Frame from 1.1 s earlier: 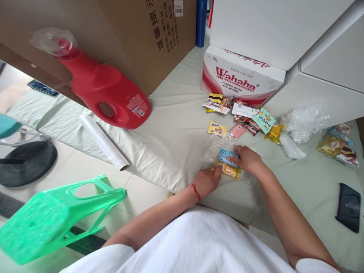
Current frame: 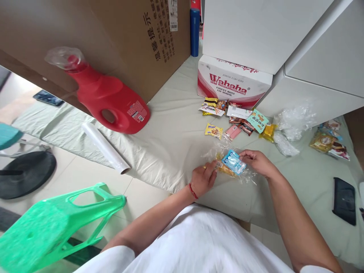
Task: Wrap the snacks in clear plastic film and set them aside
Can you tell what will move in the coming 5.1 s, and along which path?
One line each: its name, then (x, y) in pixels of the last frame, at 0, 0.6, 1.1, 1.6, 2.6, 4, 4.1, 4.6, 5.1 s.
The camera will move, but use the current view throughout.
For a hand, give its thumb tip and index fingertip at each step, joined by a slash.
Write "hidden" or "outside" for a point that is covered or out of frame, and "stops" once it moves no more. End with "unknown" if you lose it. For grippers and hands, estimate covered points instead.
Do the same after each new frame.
blue snack packet: (233, 162) (233, 164) (229, 165) (227, 165) (223, 163) (226, 167) (226, 167) (218, 162) (218, 163)
golden yellow snack packet: (226, 170) (223, 168) (219, 167) (223, 170) (230, 176) (227, 181) (227, 182) (213, 170) (213, 171)
clear plastic film sheet: (232, 167) (231, 165) (230, 165) (229, 165) (230, 167) (230, 174) (228, 176) (219, 164) (220, 166)
left hand: (215, 171)/(218, 160) (212, 156)/(219, 154) (215, 156)/(217, 150) (213, 152)/(211, 155) (218, 145)/(217, 145) (223, 167)/(227, 164) (222, 165)/(226, 162) (213, 143)/(212, 140) (213, 156)/(209, 156)
right hand: (237, 158)/(237, 160) (237, 159)/(236, 161) (231, 160)/(230, 162) (230, 160)/(228, 161) (226, 162)/(230, 165) (239, 157)/(240, 160) (233, 163)/(233, 166) (219, 174)/(215, 174) (219, 180)/(217, 182)

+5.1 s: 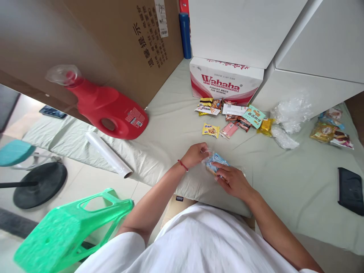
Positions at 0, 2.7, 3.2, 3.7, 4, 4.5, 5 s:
clear plastic film sheet: (219, 165) (328, 135) stops
clear plastic film sheet: (281, 136) (281, 136) (282, 134) (254, 142) (231, 147) (235, 144) (232, 154)
left hand: (211, 155)/(207, 155) (174, 167)/(176, 167) (174, 166)/(177, 167) (205, 152)/(209, 157) (230, 148)/(227, 150) (225, 147)/(223, 149) (225, 148)/(222, 150)

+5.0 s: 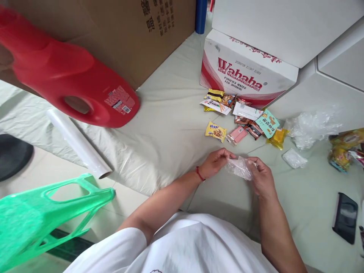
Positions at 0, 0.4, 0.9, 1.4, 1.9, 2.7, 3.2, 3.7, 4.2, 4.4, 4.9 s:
clear plastic film sheet: (239, 167) (237, 165) (233, 161) (236, 172) (244, 162) (232, 153) (231, 158) (226, 151) (230, 150) (237, 159) (250, 218)
left hand: (233, 160)/(228, 161) (236, 168)/(238, 149) (226, 147)/(225, 151) (230, 160)/(228, 147) (241, 182)/(242, 168) (236, 164)/(238, 164) (231, 152)/(227, 153) (220, 141)/(216, 145) (220, 145)/(217, 138) (234, 166)/(227, 161) (224, 181)/(216, 176)
right hand: (250, 159)/(246, 160) (245, 158)/(245, 161) (259, 163)/(253, 163) (252, 160)/(252, 164) (256, 157)/(257, 162) (251, 160)/(244, 153) (231, 169)/(237, 160) (241, 170)/(245, 159) (231, 167)/(229, 166) (232, 172)/(233, 172) (272, 193)/(267, 194)

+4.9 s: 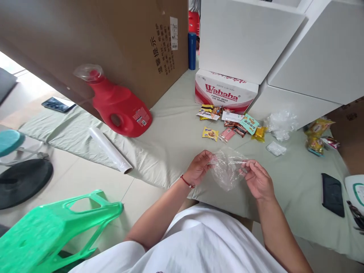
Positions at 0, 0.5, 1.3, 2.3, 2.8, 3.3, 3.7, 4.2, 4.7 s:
clear plastic film sheet: (229, 168) (226, 166) (225, 165) (232, 166) (231, 166) (224, 165) (225, 165) (222, 176) (227, 170)
left hand: (214, 156)/(210, 159) (207, 156)/(202, 159) (199, 152)/(196, 158) (225, 156)/(217, 156) (207, 150)/(202, 158) unknown
right hand: (250, 163)/(249, 167) (256, 165)/(257, 168) (251, 174)/(251, 173) (251, 183)/(248, 183) (269, 170)/(263, 171) (246, 164)/(246, 164) (249, 162)/(250, 163) (256, 158)/(247, 161) (243, 174)/(247, 172)

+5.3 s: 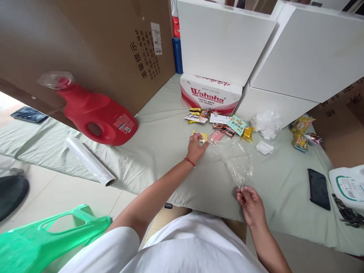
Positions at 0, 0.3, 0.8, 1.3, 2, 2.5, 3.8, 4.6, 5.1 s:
clear plastic film sheet: (234, 161) (249, 165) (246, 162) (233, 162) (232, 162) (219, 157) (223, 176) (220, 180) (216, 177)
left hand: (208, 143)/(202, 139) (219, 161)/(217, 166) (233, 162)/(230, 164) (206, 156)/(202, 161) (219, 163)/(215, 164) (208, 163)/(201, 165) (195, 169)/(192, 172) (196, 167)/(192, 172) (196, 173)/(192, 174)
right hand: (241, 188)/(244, 189) (235, 186)/(238, 187) (237, 187)/(240, 189) (234, 184)/(238, 185) (232, 185)/(236, 187) (242, 180)/(243, 182) (248, 159)/(244, 152) (219, 179)/(216, 179) (215, 148)/(214, 150)

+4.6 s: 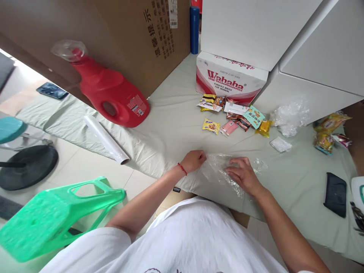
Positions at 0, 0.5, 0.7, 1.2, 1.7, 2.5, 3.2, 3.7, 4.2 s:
clear plastic film sheet: (230, 172) (225, 169) (223, 166) (218, 166) (220, 161) (222, 166) (219, 166) stops
left hand: (206, 156)/(201, 161) (205, 162)/(202, 163) (199, 165)/(200, 158) (195, 163)/(203, 162) (205, 150)/(206, 142) (212, 149)/(213, 141) (208, 144)/(208, 135) stops
right hand: (229, 171)/(225, 171) (228, 139)/(226, 141) (220, 134)/(218, 136) (210, 126)/(208, 125) (214, 164)/(212, 155) (213, 165)/(211, 155) (233, 147)/(231, 140) (232, 130)/(224, 123) unknown

